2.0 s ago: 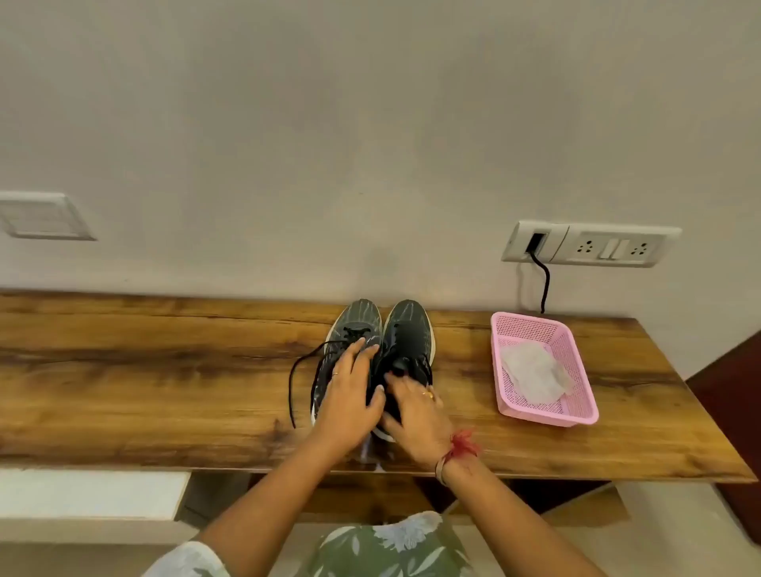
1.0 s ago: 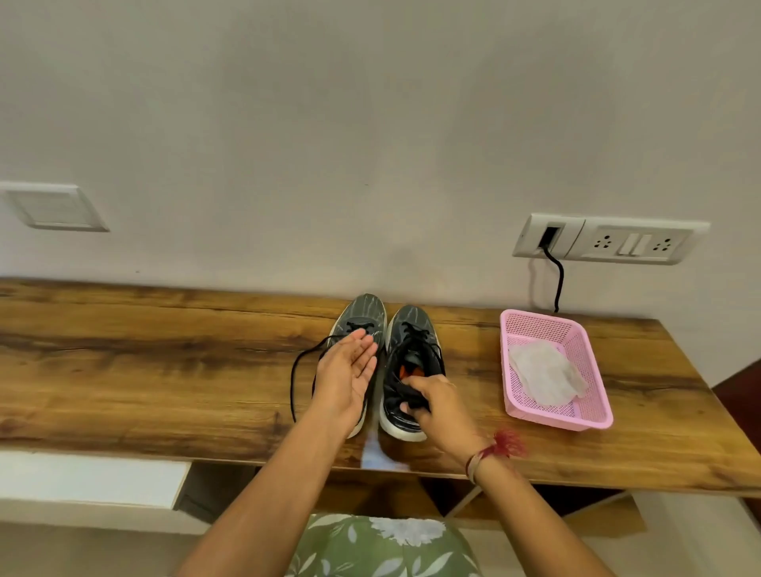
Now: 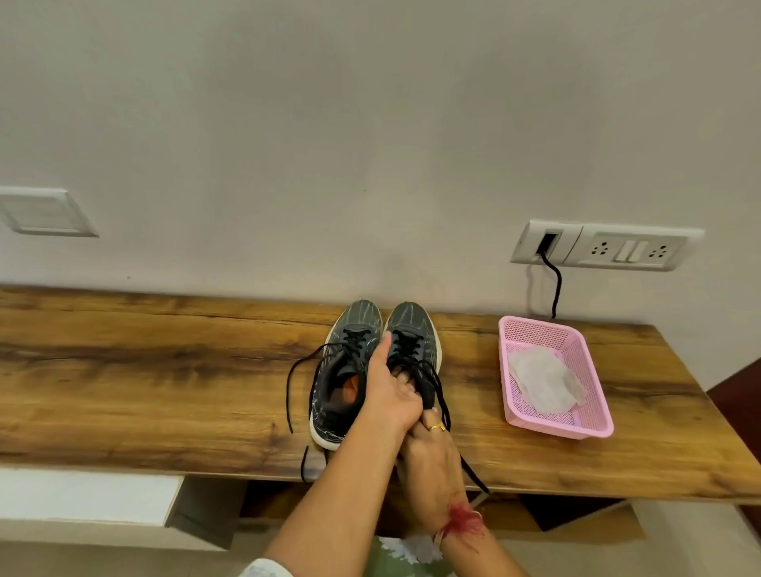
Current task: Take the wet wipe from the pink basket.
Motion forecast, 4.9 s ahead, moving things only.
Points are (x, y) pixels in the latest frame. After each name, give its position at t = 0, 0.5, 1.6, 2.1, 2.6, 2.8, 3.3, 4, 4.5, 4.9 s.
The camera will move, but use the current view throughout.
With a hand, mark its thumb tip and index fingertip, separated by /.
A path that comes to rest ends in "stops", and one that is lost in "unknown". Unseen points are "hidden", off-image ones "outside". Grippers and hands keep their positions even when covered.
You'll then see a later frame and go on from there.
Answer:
grey and black sneaker: (414, 370) (407, 357) (402, 385) (402, 395) (401, 398) (401, 396) (403, 397) (395, 393) stops
white wet wipe: (546, 381) (546, 381) (534, 372) (536, 369) (535, 366) (539, 364) (531, 371) (532, 370) (546, 367) (548, 369)
left hand: (399, 328)/(420, 348) (346, 333)/(403, 346) (358, 362)/(405, 367) (361, 369)/(404, 377) (362, 372)/(403, 379) (363, 371)/(403, 379) (395, 373)/(411, 392) (513, 375)/(520, 372) (534, 395)/(534, 387) (533, 372)/(535, 365)
right hand: (396, 464)/(392, 440) (411, 456)/(398, 429) (530, 407)/(539, 393) (531, 394)/(538, 396) (537, 380)/(544, 386) (552, 367)/(549, 371) (544, 382)/(540, 384) (549, 380)/(544, 368) (549, 374)/(547, 360) (555, 365)/(553, 352)

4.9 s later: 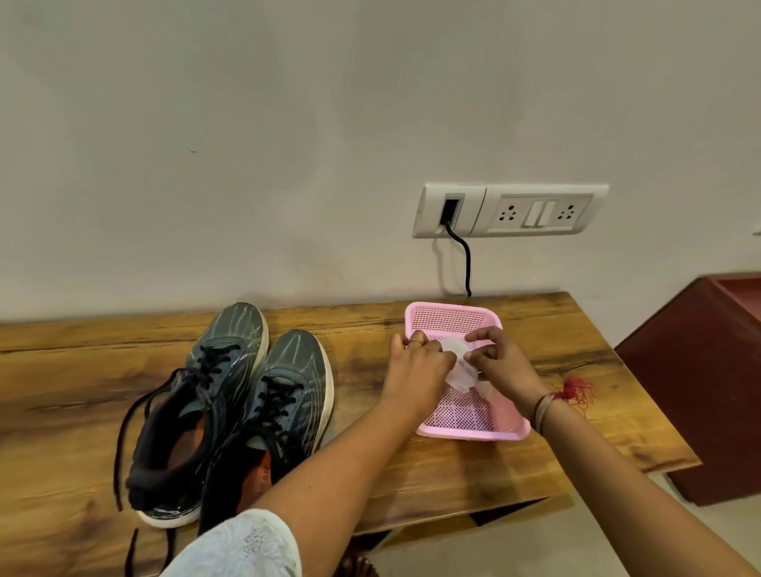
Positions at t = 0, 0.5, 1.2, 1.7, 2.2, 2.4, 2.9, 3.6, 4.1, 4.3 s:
white wet wipe: (460, 363) (486, 349) (534, 321) (485, 372) (467, 376) (470, 366) (519, 351) (521, 433) (526, 415) (518, 412)
white wet wipe: hidden hidden (461, 371) hidden hidden hidden (477, 381) (464, 370) (465, 365) (458, 370)
left hand: (444, 368)/(447, 358) (424, 392)/(429, 372) (432, 382)/(438, 356) (460, 321)/(471, 333) (463, 354)/(452, 334) (457, 363)/(449, 340) (464, 399)/(487, 373) (466, 377)/(490, 325) (453, 378)/(456, 326) (449, 382)/(451, 335)
right hand: (468, 355)/(466, 340) (529, 329)/(511, 321) (571, 301)/(563, 281) (472, 331)/(468, 311) (463, 328)/(461, 309) (480, 322)/(478, 308) (543, 317)/(534, 295) (481, 340)/(463, 361) (491, 345)/(487, 342) (478, 346)/(479, 341)

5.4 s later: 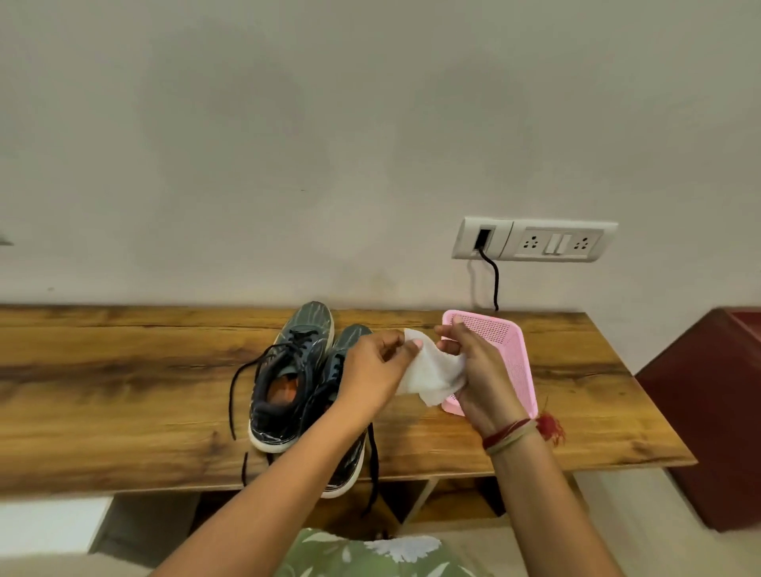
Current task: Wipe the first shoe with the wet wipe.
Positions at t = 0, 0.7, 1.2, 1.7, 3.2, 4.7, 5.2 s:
grey and black sneaker: (338, 387) (338, 387) (349, 398) (354, 381) (348, 398) (371, 426) (371, 425)
white wet wipe: (430, 369) (391, 399) (435, 450) (423, 462) (421, 456) (422, 391) (386, 413)
left hand: (419, 338)/(418, 359) (384, 371)/(385, 373) (368, 420)/(336, 403) (366, 420)/(356, 367) (358, 407)/(339, 408) (343, 431)/(367, 427) (346, 421)/(370, 424)
right hand: (452, 318)/(433, 333) (398, 396)/(393, 390) (455, 447)/(428, 424) (437, 442)/(418, 431) (440, 439)/(421, 428) (414, 386)/(409, 381) (403, 430)/(379, 411)

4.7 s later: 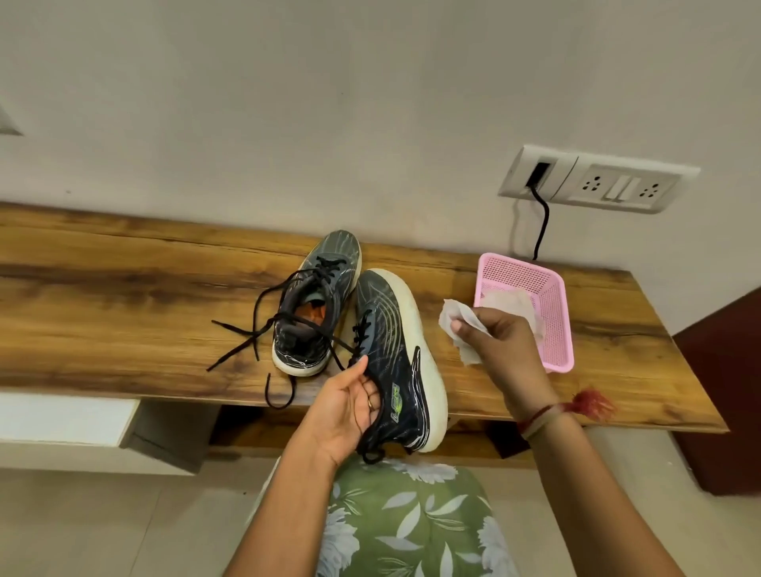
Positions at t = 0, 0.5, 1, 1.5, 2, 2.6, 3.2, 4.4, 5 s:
grey and black sneaker: (397, 359) (396, 358) (392, 359) (392, 354) (397, 348) (405, 347) (405, 345) (403, 339) (401, 336)
white wet wipe: (463, 327) (419, 347) (413, 351) (403, 371) (410, 360) (391, 375) (456, 321) (383, 382) (386, 415)
left hand: (373, 360)/(398, 359) (376, 350)/(401, 356) (373, 349)/(395, 353) (369, 343)/(395, 349) (370, 338)/(400, 344) (380, 343)/(410, 357) (399, 344)/(421, 336) (372, 332)/(406, 337) (359, 329)/(391, 320)
right hand: (454, 321)/(449, 316) (436, 365)/(412, 344) (441, 388)/(416, 358) (445, 406)/(409, 378) (450, 391)/(416, 365) (425, 408)/(401, 382) (477, 333)/(447, 300) (415, 429)/(390, 383) (418, 450)/(382, 394)

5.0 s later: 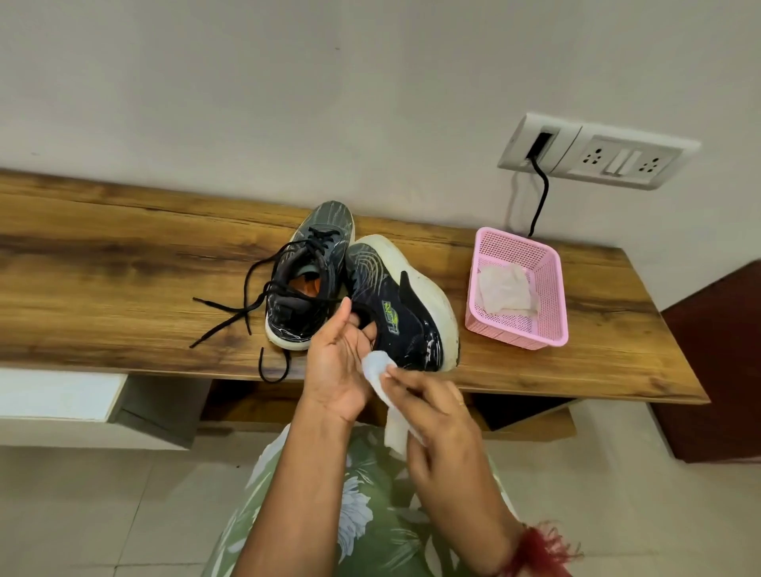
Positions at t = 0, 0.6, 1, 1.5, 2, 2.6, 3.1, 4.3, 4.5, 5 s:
grey and black sneaker: (401, 307) (399, 310) (400, 310) (399, 310) (406, 313) (413, 313) (414, 313) (417, 320) (411, 327) (408, 334)
white wet wipe: (385, 387) (442, 339) (463, 337) (461, 344) (471, 378) (446, 352) (470, 380) (401, 388) (477, 365) (403, 382)
left hand: (357, 300)/(389, 292) (345, 292)/(395, 292) (341, 291)/(393, 293) (365, 297)/(399, 283) (375, 302)/(414, 293) (388, 308)/(424, 302) (389, 309)/(424, 299) (394, 311)/(423, 309) (394, 314)/(420, 313) (407, 341)/(426, 346)
right hand: (418, 420)/(382, 366) (453, 370)/(442, 322) (478, 385)/(463, 324) (480, 389)/(469, 324) (495, 405)/(484, 343) (464, 393)/(450, 330) (485, 396)/(474, 344) (428, 441)/(396, 387) (487, 360)/(467, 319) (437, 412)/(402, 373)

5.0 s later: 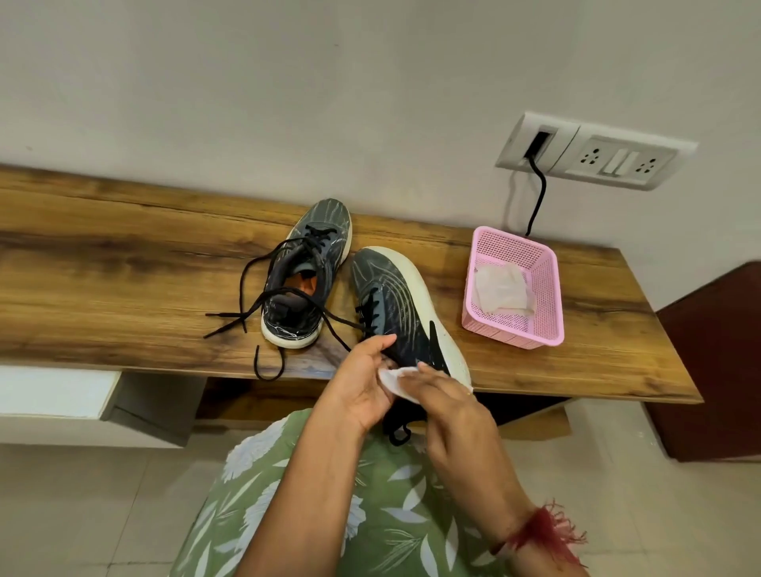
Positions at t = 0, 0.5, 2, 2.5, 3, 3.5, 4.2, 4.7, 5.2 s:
grey and black sneaker: (404, 333) (397, 332) (400, 340) (404, 334) (400, 351) (406, 355) stops
white wet wipe: (400, 381) (407, 368) (381, 362) (390, 347) (390, 336) (379, 353) (404, 339) (397, 333) (407, 326)
left hand: (404, 340)/(423, 344) (391, 344)/(412, 350) (373, 331)/(399, 348) (378, 332)/(409, 342) (375, 330)/(408, 341) (367, 316)/(411, 345) (371, 308)/(416, 340) (368, 305)/(407, 339) (378, 305)/(400, 330)
right hand: (433, 411)/(398, 372) (415, 410)/(390, 368) (417, 402)/(382, 359) (418, 386)/(391, 345) (422, 372)/(396, 336) (423, 386)/(388, 351) (434, 366)/(406, 336) (429, 373)/(400, 333) (431, 354)/(405, 314)

